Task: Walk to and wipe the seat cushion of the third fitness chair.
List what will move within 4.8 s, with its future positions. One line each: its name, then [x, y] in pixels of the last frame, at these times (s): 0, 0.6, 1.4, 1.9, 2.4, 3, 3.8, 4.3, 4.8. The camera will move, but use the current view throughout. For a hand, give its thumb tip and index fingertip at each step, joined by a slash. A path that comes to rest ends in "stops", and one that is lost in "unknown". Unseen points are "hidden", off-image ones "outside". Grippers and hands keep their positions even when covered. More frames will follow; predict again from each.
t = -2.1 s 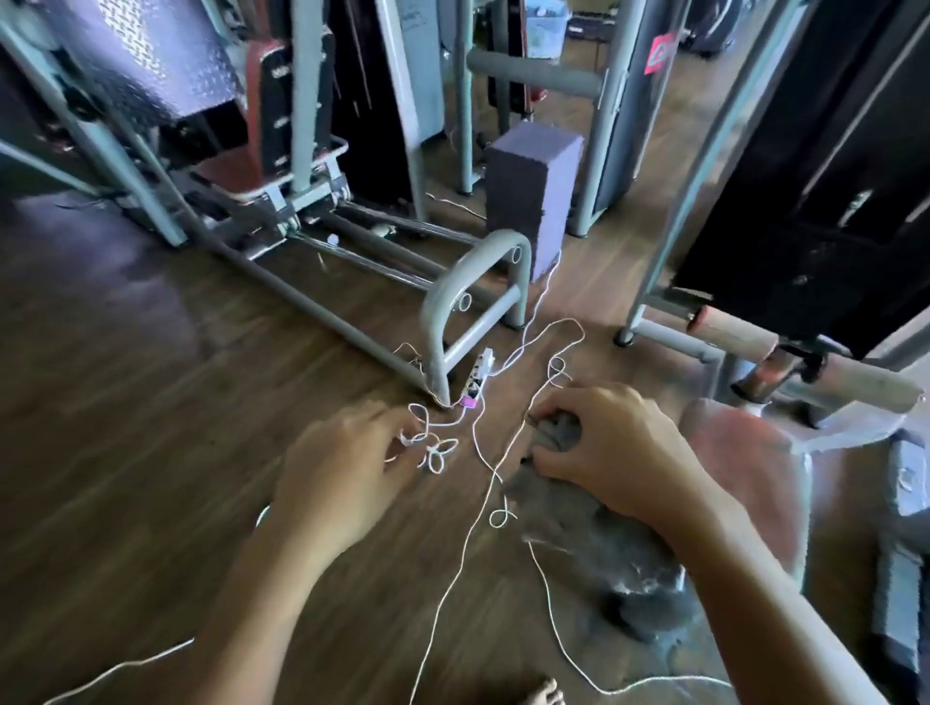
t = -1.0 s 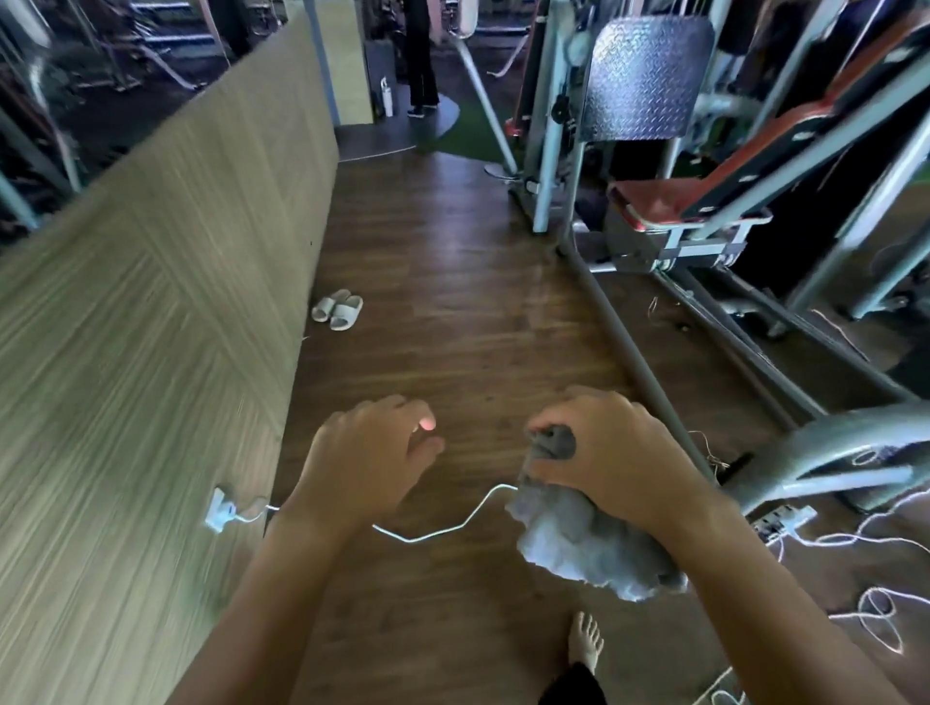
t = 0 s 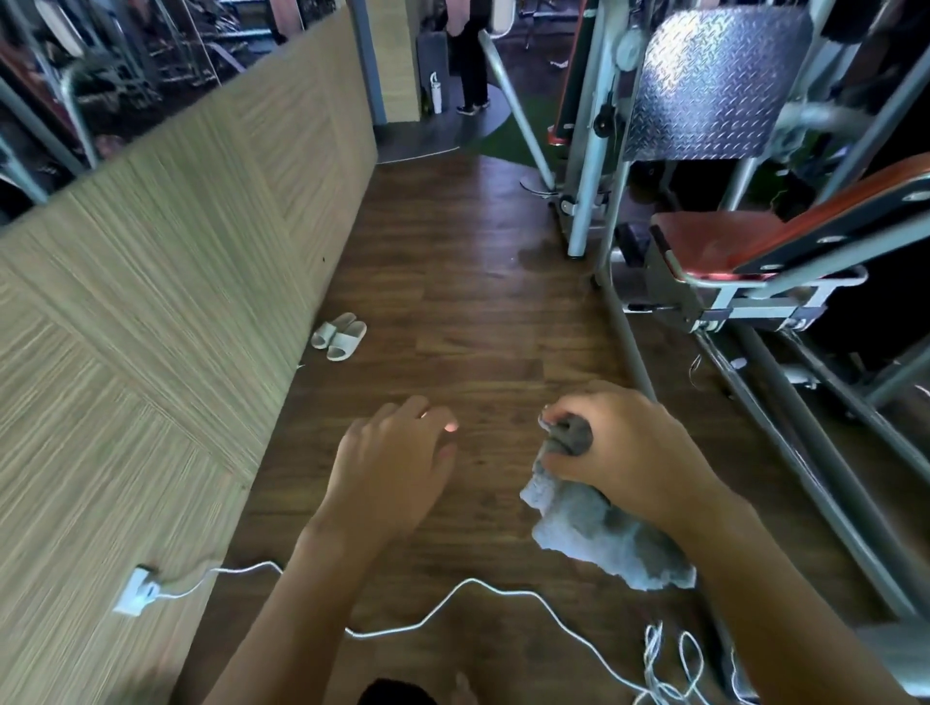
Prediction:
gray cleaning cloth: [593, 517] [494, 326] [618, 179] [676, 133] [725, 140] [684, 219] [673, 219] [694, 240] [715, 259]
left hand: [450, 437]/[453, 418] [415, 292]/[417, 288] [568, 143]/[568, 143] [646, 103]/[648, 106] [708, 110]/[711, 114] [696, 193]/[700, 198] [689, 204]/[694, 209] [696, 216]/[702, 217] [696, 218]/[703, 216]
right hand: [543, 445]/[543, 421] [473, 283]/[483, 280] [607, 150]/[613, 153] [674, 114]/[682, 115] [733, 126]/[745, 123] [696, 215]/[706, 220] [673, 215]/[684, 215] [697, 235]/[713, 237] [721, 255]/[735, 255]

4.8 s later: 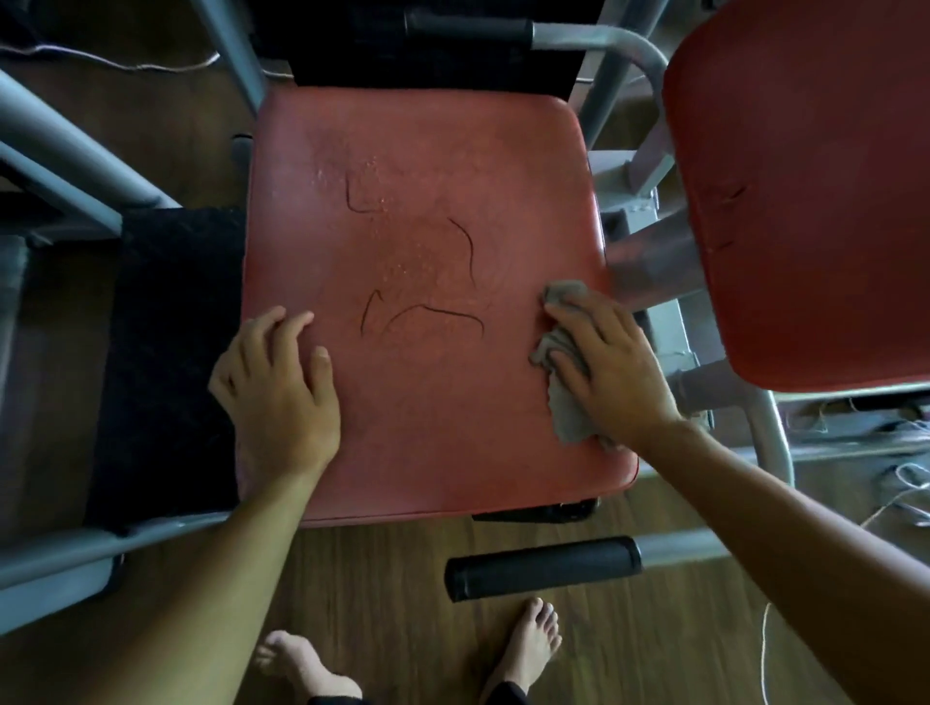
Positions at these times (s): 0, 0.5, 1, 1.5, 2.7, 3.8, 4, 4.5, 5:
gray cleaning cloth: [571, 363] [493, 263] [435, 285] [410, 347] [398, 260] [331, 220] [443, 155] [379, 224] [371, 211]
left hand: [311, 354]/[297, 322] [298, 352]/[287, 320] [299, 350]/[289, 320] [291, 347]/[284, 317] [267, 288]/[259, 261] [264, 285]/[247, 259] [266, 286]/[250, 261] [269, 286]/[253, 258] [255, 281]/[253, 255]
right hand: [551, 341]/[553, 299] [472, 239]/[464, 202] [403, 286]/[388, 257] [381, 335]/[360, 312] [371, 254]/[342, 231] [309, 206]/[289, 172] [427, 133]/[421, 102] [354, 222]/[333, 190] [345, 194]/[353, 142]

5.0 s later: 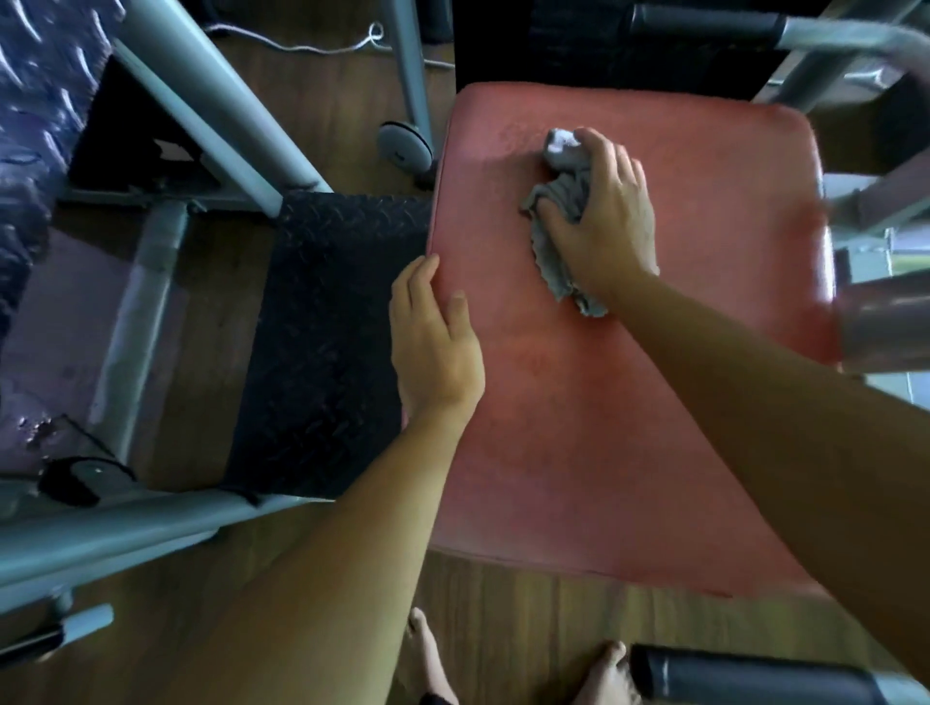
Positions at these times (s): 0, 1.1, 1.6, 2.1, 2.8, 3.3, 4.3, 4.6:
gray cleaning cloth: [567, 225] [774, 505] [838, 512] [818, 455] [837, 507] [820, 360] [803, 301] [798, 265]
left hand: [444, 291]/[437, 261] [611, 342]/[602, 311] [624, 350]/[611, 311] [623, 350]/[610, 313] [638, 313]/[617, 292] [650, 265]/[637, 217] stops
right hand: [546, 206]/[563, 149] [756, 493]/[761, 428] [857, 424]/[862, 390] [848, 386]/[842, 368] [847, 436]/[878, 387] [824, 324]/[855, 282] [815, 232]/[827, 223] [823, 195]/[827, 190]

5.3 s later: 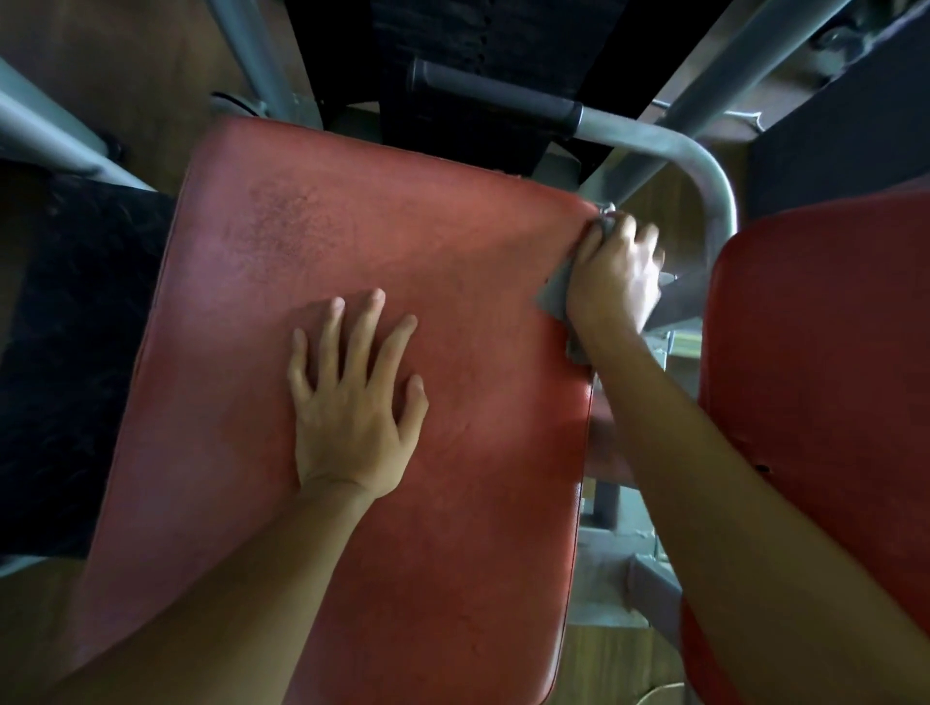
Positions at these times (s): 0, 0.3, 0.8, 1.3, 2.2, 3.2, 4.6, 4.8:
gray cleaning cloth: [584, 283] [579, 295] [560, 294] [535, 228] [481, 205] [410, 185] [428, 215] [412, 198]
left hand: [406, 377]/[397, 319] [405, 377]/[396, 319] [372, 291]/[369, 260] [337, 244]/[324, 200] [335, 244]/[323, 203] [335, 249]/[320, 219] [412, 263]/[426, 189] [373, 206]/[409, 151]
right hand: [602, 225]/[616, 225] [558, 273]/[584, 232] [543, 270]/[557, 226] [494, 186]/[488, 143] [431, 166]/[427, 128] [375, 221]/[368, 135] [471, 267]/[517, 218] [472, 268]/[522, 219]

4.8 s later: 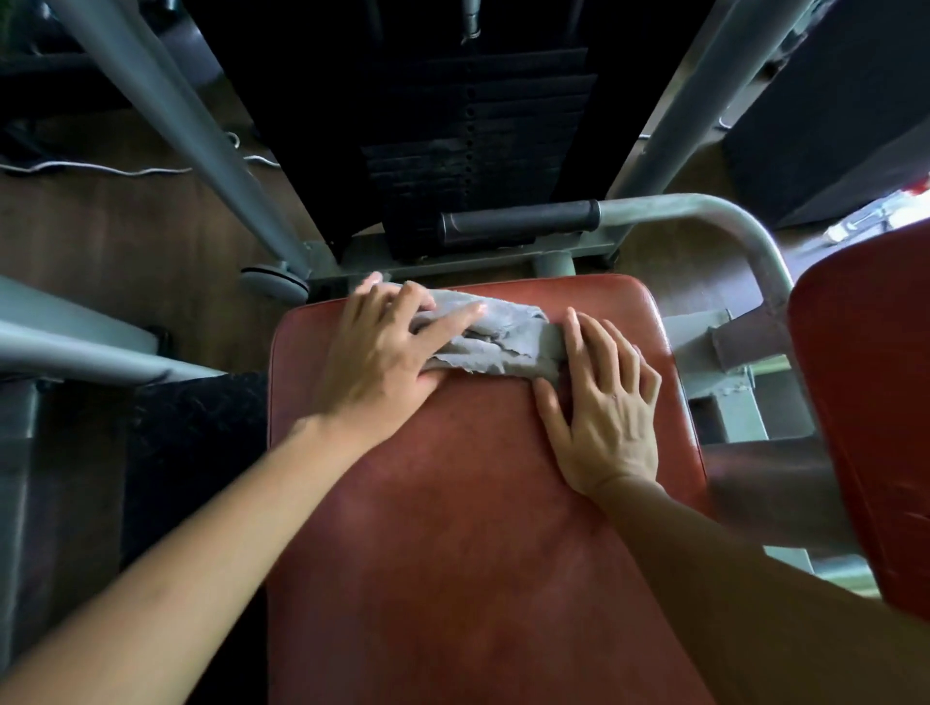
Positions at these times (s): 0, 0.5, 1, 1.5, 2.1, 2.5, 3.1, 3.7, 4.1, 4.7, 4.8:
gray cleaning cloth: [472, 331] [407, 329] [370, 293] [347, 295] [385, 293] [350, 389] [348, 398] [335, 399] [182, 430] [256, 417] [262, 377]
left hand: [439, 349]/[459, 293] [431, 360]/[454, 324] [381, 288]/[403, 274] [382, 278]/[395, 283] [401, 279]/[407, 287] [376, 417]/[371, 377] [370, 423]/[368, 383] [344, 417]/[338, 381] [176, 436]/[168, 414] [248, 398]/[256, 368] [252, 358]/[259, 335]
right hand: [546, 376]/[577, 315] [545, 380]/[560, 323] [544, 387]/[557, 325] [547, 387]/[560, 323] [546, 388]/[560, 323] [547, 387]/[559, 325] [543, 401]/[539, 349] [457, 371]/[463, 334] [318, 397]/[324, 341] stops

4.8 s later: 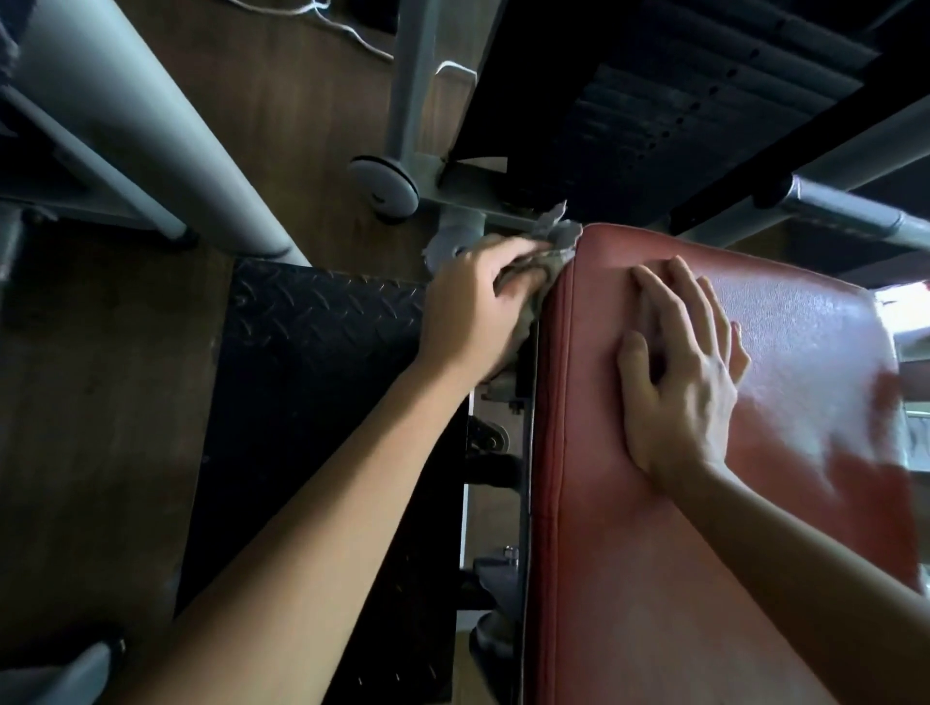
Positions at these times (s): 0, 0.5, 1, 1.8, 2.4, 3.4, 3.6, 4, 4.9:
gray cleaning cloth: [526, 291] [518, 321] [523, 311] [526, 395] [522, 419] [509, 482] [510, 533] [499, 557] [501, 636]
left hand: [534, 266]/[535, 240] [540, 313]/[531, 285] [547, 301]/[532, 279] [553, 379]/[537, 361] [551, 411]/[533, 379] [535, 464]/[518, 432] [536, 518]/[526, 493] [528, 550]/[520, 528] [545, 628]/[529, 598]
right hand: [639, 336]/[648, 270] [637, 337]/[646, 269] [640, 335]/[647, 270] [641, 337]/[645, 269] [645, 340]/[644, 284] [622, 454]/[626, 388] [623, 455]/[626, 388] [623, 457]/[628, 391] [600, 635]/[599, 560]

